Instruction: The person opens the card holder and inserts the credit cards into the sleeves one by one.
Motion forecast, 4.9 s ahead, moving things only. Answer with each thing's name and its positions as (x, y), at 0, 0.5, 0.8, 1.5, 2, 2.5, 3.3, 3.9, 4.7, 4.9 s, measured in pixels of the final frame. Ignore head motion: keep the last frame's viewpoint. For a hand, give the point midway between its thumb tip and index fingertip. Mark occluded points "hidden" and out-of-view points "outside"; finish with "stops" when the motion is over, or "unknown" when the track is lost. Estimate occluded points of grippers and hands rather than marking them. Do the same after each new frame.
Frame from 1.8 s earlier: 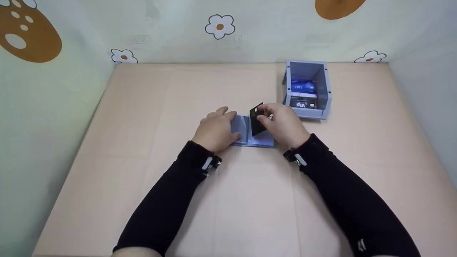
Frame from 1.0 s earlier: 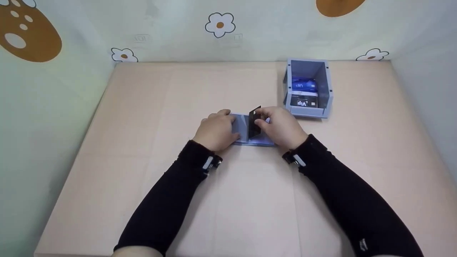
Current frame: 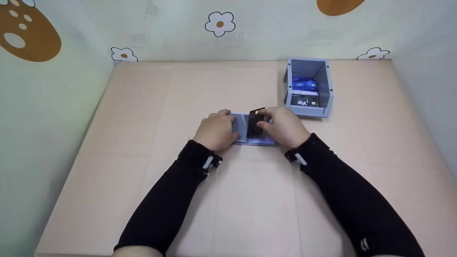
black chip card: (256, 123) (255, 125) (255, 126) (253, 126) (250, 126) (249, 127) (248, 127) (245, 127) stops
right hand: (254, 122) (255, 125) (253, 126) (253, 124) (250, 128) (251, 137) (248, 135) (247, 135) (245, 141) (244, 141)

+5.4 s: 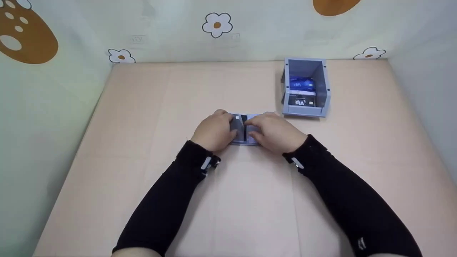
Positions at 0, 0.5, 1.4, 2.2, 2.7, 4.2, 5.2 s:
black VIP card: (302, 101) (302, 101) (302, 101) (302, 101) (302, 101) (295, 98) (301, 75)
right hand: (245, 131) (277, 102) (298, 100) (301, 101) (302, 100) (299, 97) (304, 72)

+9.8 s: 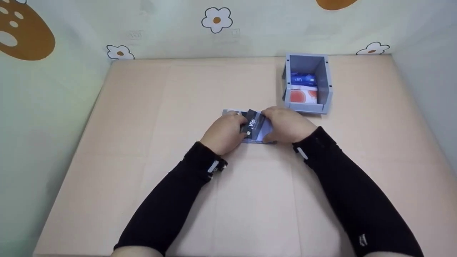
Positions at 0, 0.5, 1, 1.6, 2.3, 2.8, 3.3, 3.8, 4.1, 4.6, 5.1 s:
left hand: (243, 131) (243, 130) (247, 130) (251, 128) (252, 127) (250, 123) (252, 125) (254, 128) (258, 133) (257, 129) (245, 118)
right hand: (260, 130) (259, 131) (260, 129) (260, 129) (259, 129) (261, 127) (266, 121) (265, 114) (264, 115) (261, 112) (260, 110)

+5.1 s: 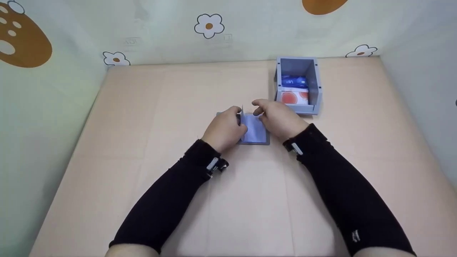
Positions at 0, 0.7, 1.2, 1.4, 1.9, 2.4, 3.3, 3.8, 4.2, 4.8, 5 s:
white card with red circles: (295, 98) (295, 98) (295, 98) (295, 98) (295, 98) (295, 98) (290, 97) (291, 95) (292, 81) (272, 94) (260, 109)
left hand: (238, 120) (226, 123) (224, 125) (224, 126) (226, 127) stops
right hand: (253, 112) (253, 113) (283, 87) (290, 87) (292, 96) (292, 96) (291, 90) (290, 89) (293, 80) (271, 83) (259, 99)

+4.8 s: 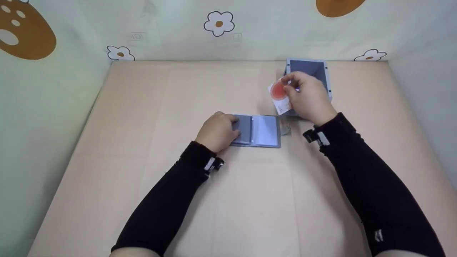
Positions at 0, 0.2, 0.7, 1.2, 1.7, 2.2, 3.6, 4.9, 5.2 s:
white card with red circles: (282, 96) (268, 111) (262, 124) (259, 125) (256, 127) (256, 126) (252, 127) (245, 130) (245, 130)
right hand: (281, 85) (269, 101) (260, 116) (259, 118) (256, 121) (256, 120) (258, 130) (248, 137) (247, 138)

